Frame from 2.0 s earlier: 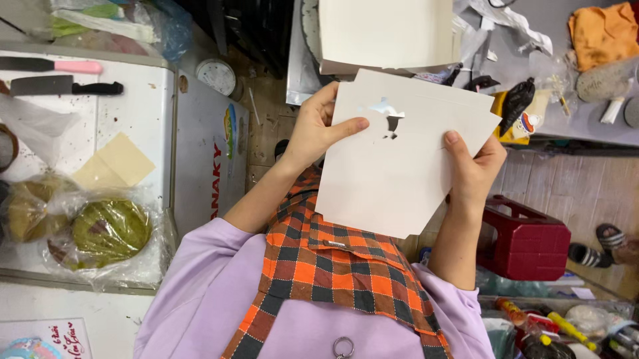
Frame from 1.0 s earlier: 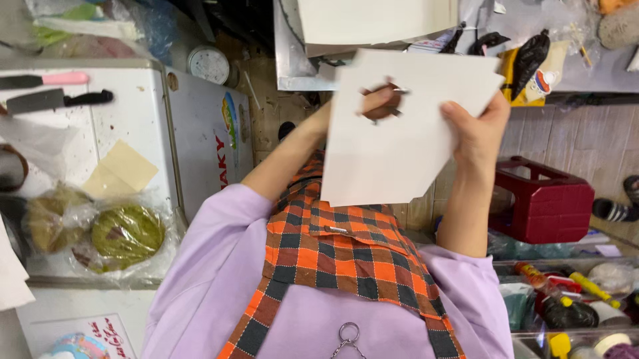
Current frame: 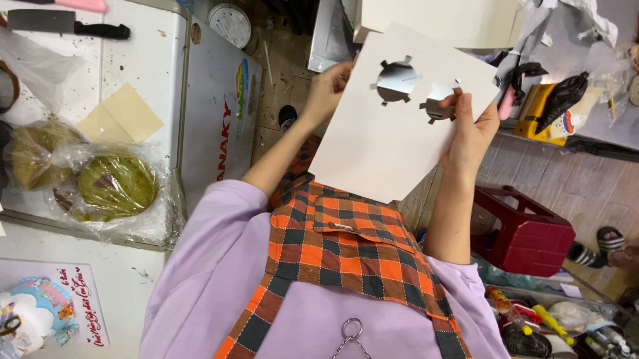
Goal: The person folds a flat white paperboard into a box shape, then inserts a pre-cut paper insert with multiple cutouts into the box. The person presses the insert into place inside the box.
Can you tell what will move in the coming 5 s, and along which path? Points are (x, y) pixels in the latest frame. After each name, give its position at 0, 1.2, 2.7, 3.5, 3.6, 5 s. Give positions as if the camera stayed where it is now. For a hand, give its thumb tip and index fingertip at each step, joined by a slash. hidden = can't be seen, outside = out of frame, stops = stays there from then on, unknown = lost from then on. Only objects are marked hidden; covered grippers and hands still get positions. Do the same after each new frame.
white paperboard insert with six cutouts: (404, 112) (398, 66) (383, 89) (458, 68) (457, 65) (482, 44)
left hand: (356, 87)/(355, 68) (348, 78)/(337, 48) (367, 113)/(369, 102) (350, 84)/(362, 62) (367, 112)/(373, 73) (352, 73)/(348, 65)
right hand: (464, 93)/(461, 90) (418, 107)/(429, 100) (437, 100)/(429, 98) (505, 92)/(491, 86) (501, 89)/(488, 85) (442, 123)/(470, 98)

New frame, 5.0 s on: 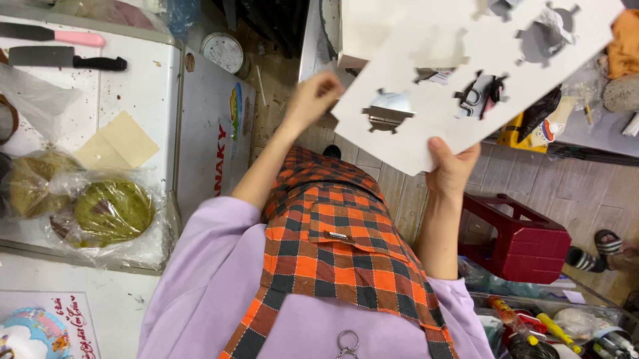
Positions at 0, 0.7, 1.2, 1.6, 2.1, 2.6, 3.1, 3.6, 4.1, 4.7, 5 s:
white paperboard insert with six cutouts: (464, 65) (418, 66) (410, 75) (423, 75) (382, 68) (345, 130) (339, 149) (359, 141) (353, 157) (353, 148) (365, 133)
left hand: (343, 94)/(340, 86) (364, 124)/(366, 122) (337, 113)/(335, 98) (308, 68)/(308, 57) (328, 56)/(334, 40) (341, 99)/(351, 94) (367, 114)/(362, 102) (337, 120)/(345, 113) (361, 124)/(360, 121) (355, 125)/(350, 115) (353, 125)/(349, 117)
right hand: (432, 140)/(457, 114) (409, 121)/(418, 108) (431, 126)/(419, 124) (440, 133)/(428, 126) (401, 126)/(407, 112) (388, 105)/(378, 87) (413, 104)/(391, 104) (419, 135)/(406, 123) (383, 136)/(399, 138) (381, 137)/(402, 137) (375, 154)/(398, 129)

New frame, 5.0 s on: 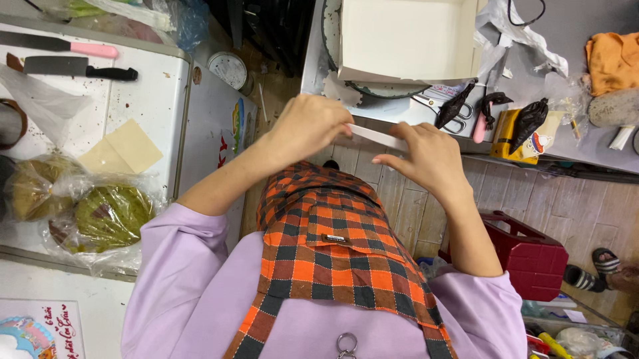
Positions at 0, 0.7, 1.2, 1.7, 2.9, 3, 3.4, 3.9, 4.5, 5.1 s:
white paperboard insert with six cutouts: (364, 138) (357, 134) (364, 138) (382, 130) (356, 146) (352, 145) (367, 151) (360, 136) (348, 149) (355, 136)
left hand: (353, 130)/(349, 123) (363, 111)/(371, 103) (360, 95)/(363, 82) (386, 118)/(384, 83) (344, 113)/(341, 106) (348, 114)/(343, 106) (351, 122)/(347, 106) (353, 95)/(355, 79) (372, 122)/(362, 106) (349, 115)/(341, 103)
right hand: (374, 158)/(395, 134) (415, 104)/(385, 114) (412, 108)/(401, 116) (406, 124)/(404, 112) (402, 129)/(395, 118) (399, 132)/(395, 120) (393, 133)/(396, 129) (393, 109)/(376, 94) (389, 118)/(379, 132) (417, 123)/(392, 132)

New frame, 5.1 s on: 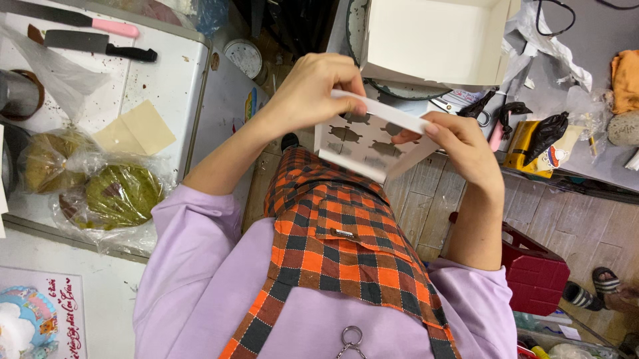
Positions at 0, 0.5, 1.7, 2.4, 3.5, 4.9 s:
white paperboard insert with six cutouts: (371, 135) (432, 98) (441, 30) (420, 29) (424, 33) (417, 47)
left hand: (368, 113)/(361, 101) (368, 102)/(367, 64) (389, 47)/(382, 33) (408, 75)/(431, 39) (405, 88)/(459, 60) (455, 70)/(463, 53)
right hand: (436, 127)/(409, 134) (493, 92)/(520, 37) (509, 47)/(514, 19) (465, 75)/(474, 51) (489, 72)/(502, 59) (496, 67)/(489, 57)

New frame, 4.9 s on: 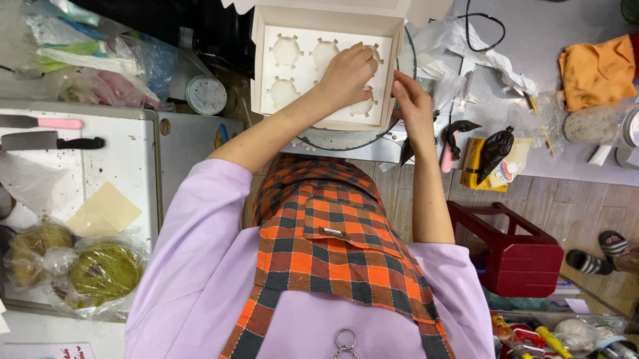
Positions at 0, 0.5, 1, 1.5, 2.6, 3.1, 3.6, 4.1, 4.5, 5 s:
white paperboard insert with six cutouts: (326, 76) (324, 75) (324, 80) (320, 77) (307, 71) (305, 69) (305, 69) (303, 76) stops
white cupcake box with window lid: (327, 70) (327, 69) (326, 73) (321, 71) (312, 69) (308, 68) (309, 68) (305, 72) stops
left hand: (366, 89)/(368, 73) (369, 97)/(370, 66) (369, 102)/(373, 70) (365, 106)/(368, 71) (341, 74)/(330, 59) (341, 78)/(330, 63) (331, 77)/(330, 68) (316, 104)/(307, 90) (313, 107)/(306, 99) (314, 109)/(302, 97)
right hand: (396, 83)/(393, 72) (391, 75)/(403, 53) (392, 66)/(398, 43) (390, 74)/(392, 55) (361, 110)/(387, 80) stops

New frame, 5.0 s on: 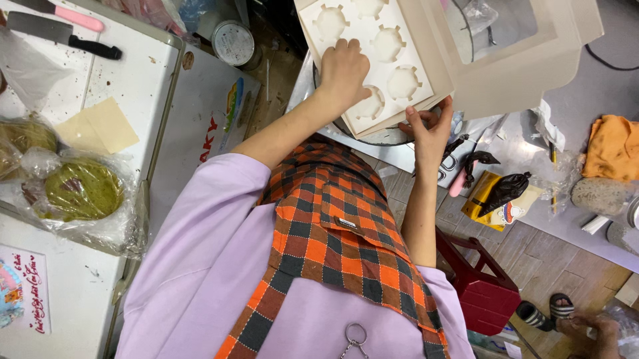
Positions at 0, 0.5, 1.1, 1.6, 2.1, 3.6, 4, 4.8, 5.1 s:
white paperboard insert with six cutouts: (367, 54) (363, 55) (369, 65) (364, 76) (365, 73) (354, 82) (358, 78) stops
white cupcake box with window lid: (374, 52) (371, 53) (376, 62) (368, 71) (370, 68) (359, 76) (363, 72) stops
left hand: (361, 90)/(354, 73) (348, 86)/(353, 79) (374, 117)/(379, 112) (397, 118)/(403, 112) (379, 99)/(385, 96) (333, 129)/(341, 115) (330, 123)/(339, 111) (322, 81)/(325, 63) (321, 87)/(322, 68)
right hand: (410, 109)/(442, 90) (409, 111)/(441, 90) (425, 113)/(450, 92) (437, 108)/(452, 90) (439, 107)/(451, 89) (436, 104)/(458, 89) (364, 88)/(364, 75) (355, 92)/(360, 73) (354, 96)/(357, 71)

